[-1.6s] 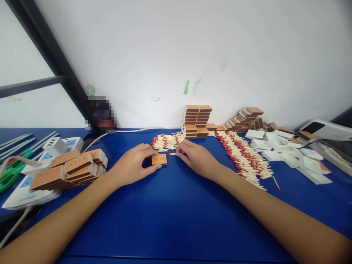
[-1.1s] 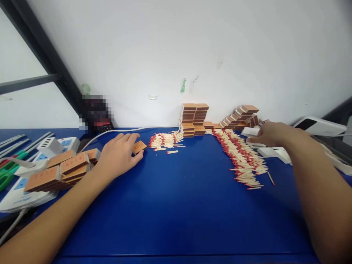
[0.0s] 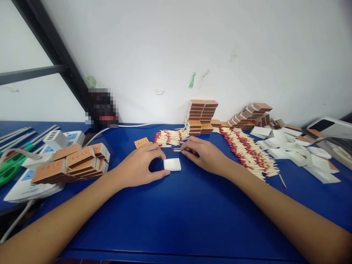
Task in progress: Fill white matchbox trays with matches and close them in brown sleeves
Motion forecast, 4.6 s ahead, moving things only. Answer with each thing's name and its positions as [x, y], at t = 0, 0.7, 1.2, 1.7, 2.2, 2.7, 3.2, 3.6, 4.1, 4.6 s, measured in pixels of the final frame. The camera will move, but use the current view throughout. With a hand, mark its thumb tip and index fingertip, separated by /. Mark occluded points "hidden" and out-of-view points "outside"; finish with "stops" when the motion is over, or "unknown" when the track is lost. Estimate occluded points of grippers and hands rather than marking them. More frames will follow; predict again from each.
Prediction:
red-tipped match: [177, 150] [172, 164] hidden hidden hidden hidden hidden hidden hidden hidden
red-tipped match: hidden hidden hidden [184, 146] [184, 145] [171, 164] hidden hidden hidden hidden
right hand: [185, 151]/[182, 153] [180, 160]/[180, 163] [180, 152]/[180, 153] [189, 145]/[191, 148] [190, 144]/[191, 146] [177, 160]/[179, 163] [187, 143]/[189, 146] [170, 147]/[171, 150] [170, 148]/[171, 149] [172, 149]/[174, 150]

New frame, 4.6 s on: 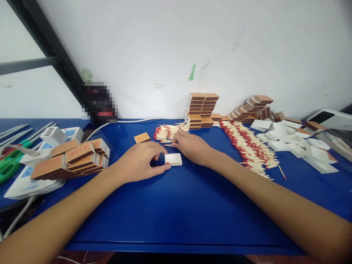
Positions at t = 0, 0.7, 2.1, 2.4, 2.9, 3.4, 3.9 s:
white matchbox tray: [173, 159] [171, 157] [169, 155] stops
red-tipped match: [168, 145] [170, 159] hidden hidden hidden hidden hidden
red-tipped match: hidden hidden [170, 145] [167, 155] hidden hidden hidden
left hand: [169, 166]/[165, 160] [167, 164]/[162, 159] [164, 162]/[160, 157] stops
right hand: [173, 144]/[174, 145] [175, 154]/[178, 157] [177, 142]/[176, 145] [172, 150]/[173, 153] [171, 144]/[171, 145] [174, 144]/[174, 143] [176, 144]/[175, 144]

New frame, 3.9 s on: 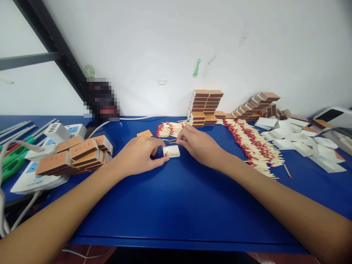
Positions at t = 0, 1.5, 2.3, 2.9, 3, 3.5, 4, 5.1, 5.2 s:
red-tipped match: [172, 142] [171, 149] hidden hidden hidden hidden hidden hidden hidden
right hand: [178, 141]/[178, 142] [176, 147]/[177, 149] [181, 138]/[183, 140] [181, 138]/[182, 140] [181, 137]/[183, 141] [184, 137]/[185, 138] [182, 138]/[184, 140] stops

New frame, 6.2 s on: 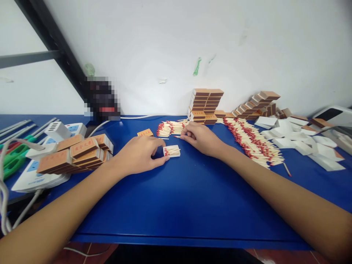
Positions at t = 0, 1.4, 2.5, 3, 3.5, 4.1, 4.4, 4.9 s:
red-tipped match: hidden hidden [172, 139] [173, 139] [179, 141] hidden hidden hidden
red-tipped match: hidden hidden hidden hidden [179, 136] [178, 136] [177, 136] [175, 146]
right hand: [183, 136]/[183, 139] [183, 136]/[178, 135] [178, 138]/[178, 140] [173, 138]/[177, 141] [182, 140]/[186, 143] [183, 138]/[184, 137] [182, 137]/[183, 138] [182, 144]/[184, 147]

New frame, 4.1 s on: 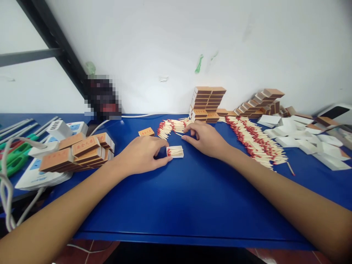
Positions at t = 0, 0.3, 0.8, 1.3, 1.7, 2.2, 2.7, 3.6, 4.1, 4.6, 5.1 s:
red-tipped match: [179, 134] [179, 134] [176, 144] hidden hidden hidden hidden hidden hidden hidden hidden
red-tipped match: hidden hidden hidden [179, 132] [179, 132] [176, 133] [175, 140] hidden hidden hidden hidden
right hand: [184, 136]/[186, 135] [184, 135]/[185, 136] [183, 142]/[186, 145] [184, 133]/[184, 136] [186, 133]/[183, 133] [181, 134]/[179, 136] [180, 139]/[181, 142] [183, 137]/[180, 136] [183, 134]/[180, 133] [181, 138]/[185, 140] [186, 133]/[182, 132]

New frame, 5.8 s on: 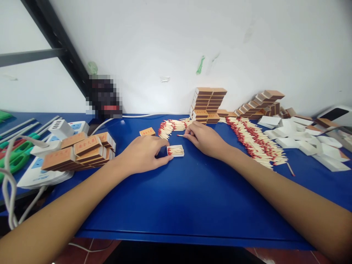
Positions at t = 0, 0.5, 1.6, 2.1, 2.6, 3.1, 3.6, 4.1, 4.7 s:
red-tipped match: hidden hidden hidden [181, 129] [180, 137] [175, 147] hidden hidden hidden
right hand: [186, 135]/[187, 137] [186, 135]/[188, 137] [188, 130]/[183, 132] [184, 133]/[179, 130] [184, 135]/[186, 137] [181, 146]/[182, 147] [182, 145]/[174, 145] [180, 145]/[176, 150] [186, 145]/[179, 150]

